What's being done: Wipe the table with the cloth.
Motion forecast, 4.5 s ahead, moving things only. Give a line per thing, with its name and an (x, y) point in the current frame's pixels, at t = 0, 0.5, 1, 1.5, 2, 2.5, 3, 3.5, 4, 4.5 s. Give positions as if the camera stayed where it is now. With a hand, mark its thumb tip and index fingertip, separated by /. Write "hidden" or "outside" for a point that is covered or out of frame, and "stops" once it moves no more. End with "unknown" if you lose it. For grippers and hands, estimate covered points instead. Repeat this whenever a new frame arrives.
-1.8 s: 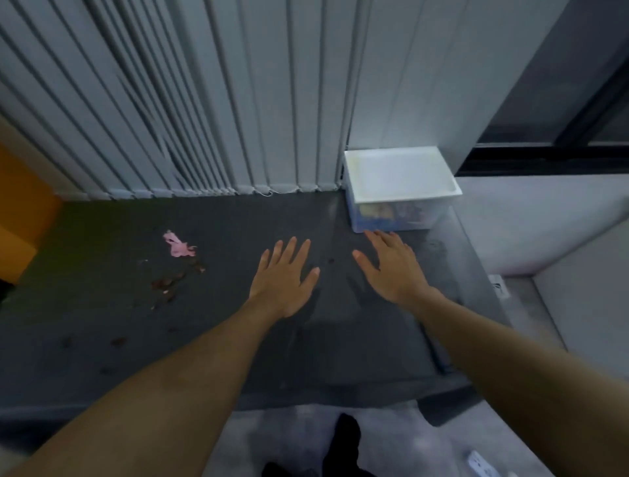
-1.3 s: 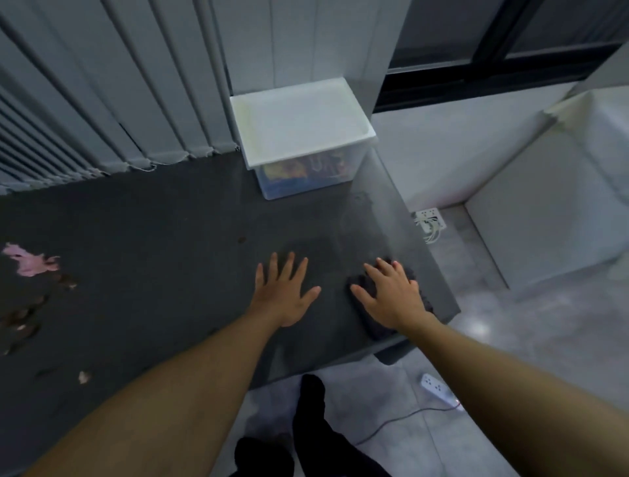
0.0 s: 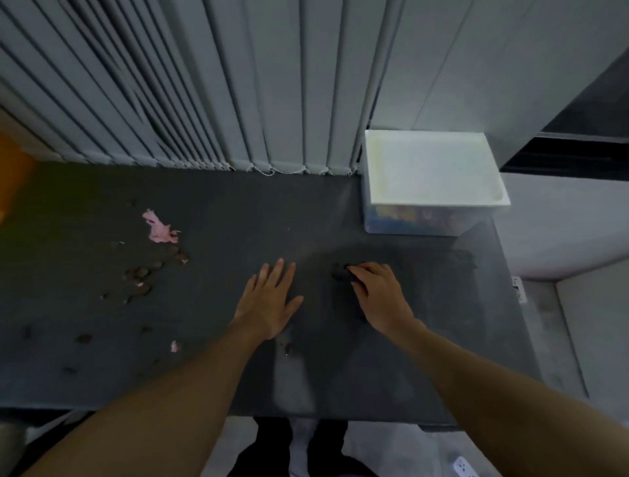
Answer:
dark blue cloth: (350, 280) (272, 251) (264, 255) (266, 271) stops
left hand: (301, 293)/(290, 260) (233, 282)/(223, 253) (230, 295)/(221, 259) (189, 261)/(178, 235) (120, 289)/(92, 263) outside outside outside outside outside
right hand: (356, 282)/(352, 268) (271, 252)/(271, 238) (252, 271)/(256, 249) (216, 241)/(231, 215) (160, 248)/(171, 211) (5, 345)/(20, 291) outside outside outside outside

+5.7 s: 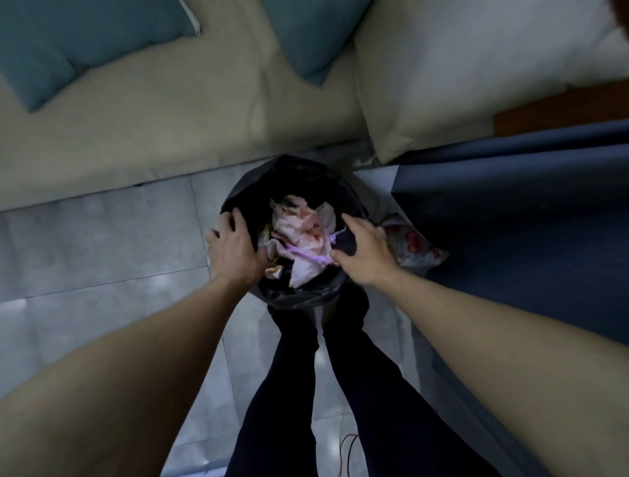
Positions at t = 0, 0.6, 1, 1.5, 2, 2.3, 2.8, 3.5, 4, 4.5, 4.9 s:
trash bin with black liner: (295, 234) (305, 162) (395, 130) (482, 307) outside outside outside outside outside outside outside
left hand: (269, 241)/(233, 207) (190, 172)/(56, 35) unknown
right hand: (333, 251)/(346, 215) (434, 187)/(467, 87) outside unknown

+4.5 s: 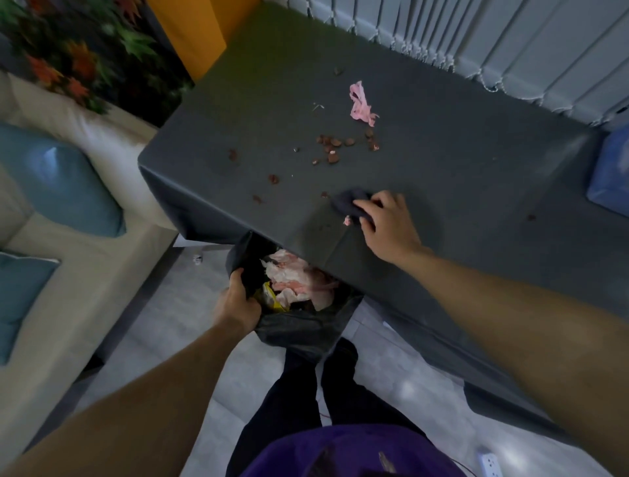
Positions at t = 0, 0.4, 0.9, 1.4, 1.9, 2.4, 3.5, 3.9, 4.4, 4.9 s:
dark blue cloth: (354, 204) (328, 221) (334, 219) (325, 238) (321, 209) (278, 151) (248, 244) (279, 229) (332, 186) (375, 148)
trash bin with black liner: (295, 293) (293, 293) (295, 296) (288, 289) (264, 266) (238, 249) (254, 273) (265, 270) (275, 274) (272, 269)
small pink paper scrap: (347, 220) (329, 240) hidden hidden hidden hidden hidden hidden hidden hidden
left hand: (247, 302)/(238, 268) (244, 300)/(235, 267) (252, 300)/(242, 267) (248, 295)/(234, 263) (228, 270)/(214, 243) (203, 250)/(194, 223) (219, 279)/(210, 249) (228, 281)/(218, 250) (240, 274)/(230, 244) (238, 261)/(233, 231)
right hand: (364, 217)/(360, 202) (336, 235)/(334, 219) (337, 238)/(336, 222) (330, 251)/(326, 236) (332, 215)/(329, 209) (285, 162)/(279, 152) (264, 244)/(251, 238) (293, 227)/(281, 219) (340, 196)/(335, 182) (380, 156)/(378, 147)

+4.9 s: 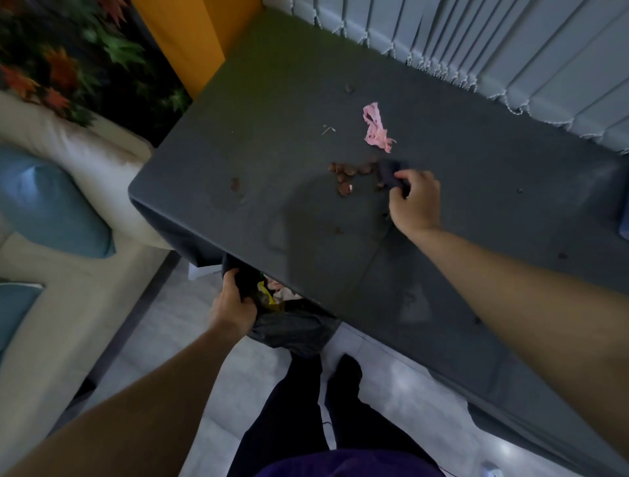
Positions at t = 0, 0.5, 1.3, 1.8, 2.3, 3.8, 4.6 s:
dark blue cloth: (393, 176) (365, 165) (365, 66) (321, 124) (333, 156) (302, 248) (287, 275)
trash bin with black liner: (282, 310) (276, 305) (267, 300) (265, 301) (272, 300) (283, 323) (283, 322)
crumpled pink tissue: (375, 129) (339, 158) (331, 209) (331, 209) (331, 209) (292, 264) hidden
pile of brown crumbs: (349, 175) (351, 191) (354, 198) (354, 198) (354, 198) (284, 246) hidden
left hand: (244, 303)/(238, 268) (239, 291)/(238, 261) (226, 280)/(227, 246) (229, 277)/(230, 252) (235, 290)/(237, 272) (240, 335)/(231, 302) (239, 330)/(228, 299)
right hand: (401, 188)/(397, 177) (370, 172)/(361, 164) (370, 86)/(374, 70) (334, 130)/(324, 128) (349, 157)/(336, 149) (313, 263)/(302, 240) (299, 276)/(287, 264)

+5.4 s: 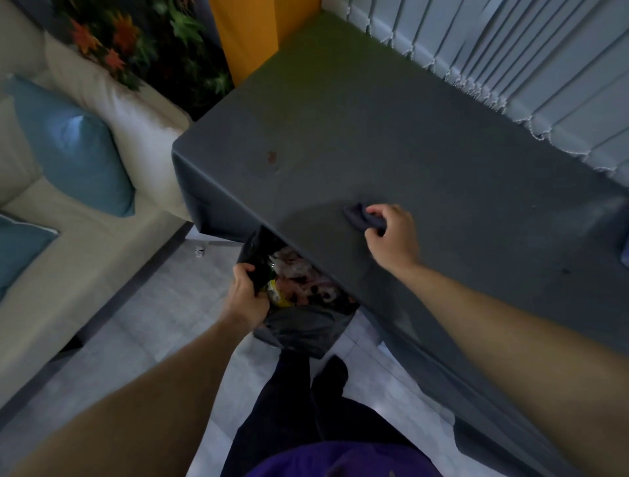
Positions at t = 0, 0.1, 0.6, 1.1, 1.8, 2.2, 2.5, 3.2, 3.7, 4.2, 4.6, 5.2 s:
dark blue cloth: (365, 218) (356, 234) (359, 253) (342, 273) (351, 202) (333, 188) (326, 164) (315, 197) (385, 191) (392, 204) (372, 209) (375, 158)
trash bin with black liner: (300, 295) (304, 300) (312, 315) (312, 315) (293, 289) (276, 271) (269, 265) (278, 270) (299, 294) (316, 309) (313, 304) (286, 278)
left hand: (257, 297)/(252, 269) (263, 302)/(257, 272) (266, 323)/(263, 293) (265, 324)/(259, 294) (248, 295)/(247, 266) (233, 268)/(234, 240) (230, 258)/(232, 229) (241, 268)/(240, 237) (257, 296)/(258, 266) (272, 308)/(275, 279) (268, 297)/(269, 267) (246, 265)/(248, 237)
right hand: (375, 231)/(370, 213) (364, 252)/(358, 233) (371, 272)/(366, 254) (348, 291)/(341, 271) (359, 214)/(359, 197) (341, 176)/(337, 168) (322, 166)/(319, 153) (325, 195)/(319, 182) (396, 204)/(392, 186) (403, 222)/(403, 206) (385, 221)/(384, 203) (373, 169)/(377, 155)

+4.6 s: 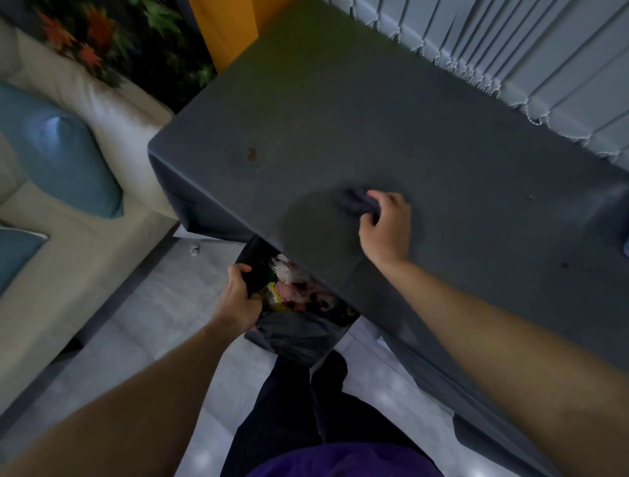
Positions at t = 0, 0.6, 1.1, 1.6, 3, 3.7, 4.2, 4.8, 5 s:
dark blue cloth: (360, 204) (362, 149) (297, 187) (310, 208) (375, 181) (375, 181) hidden hidden hidden
trash bin with black liner: (298, 305) (269, 279) (263, 271) (270, 277) (142, 314) (75, 288) (89, 256) (130, 262) (147, 263)
left hand: (250, 299)/(251, 269) (228, 267)/(229, 238) (228, 256)/(230, 230) (231, 270)/(231, 241) (80, 358)/(62, 329) outside (15, 308)/(3, 284) (91, 308)/(83, 293) (119, 304)/(107, 290)
right hand: (370, 216)/(368, 198) (357, 162)/(360, 146) (294, 186)/(286, 176) (311, 211)/(303, 202) (208, 297)/(204, 299) (112, 272)/(118, 257) (148, 207)/(131, 200) (183, 239)/(161, 224) (194, 245)/(175, 229)

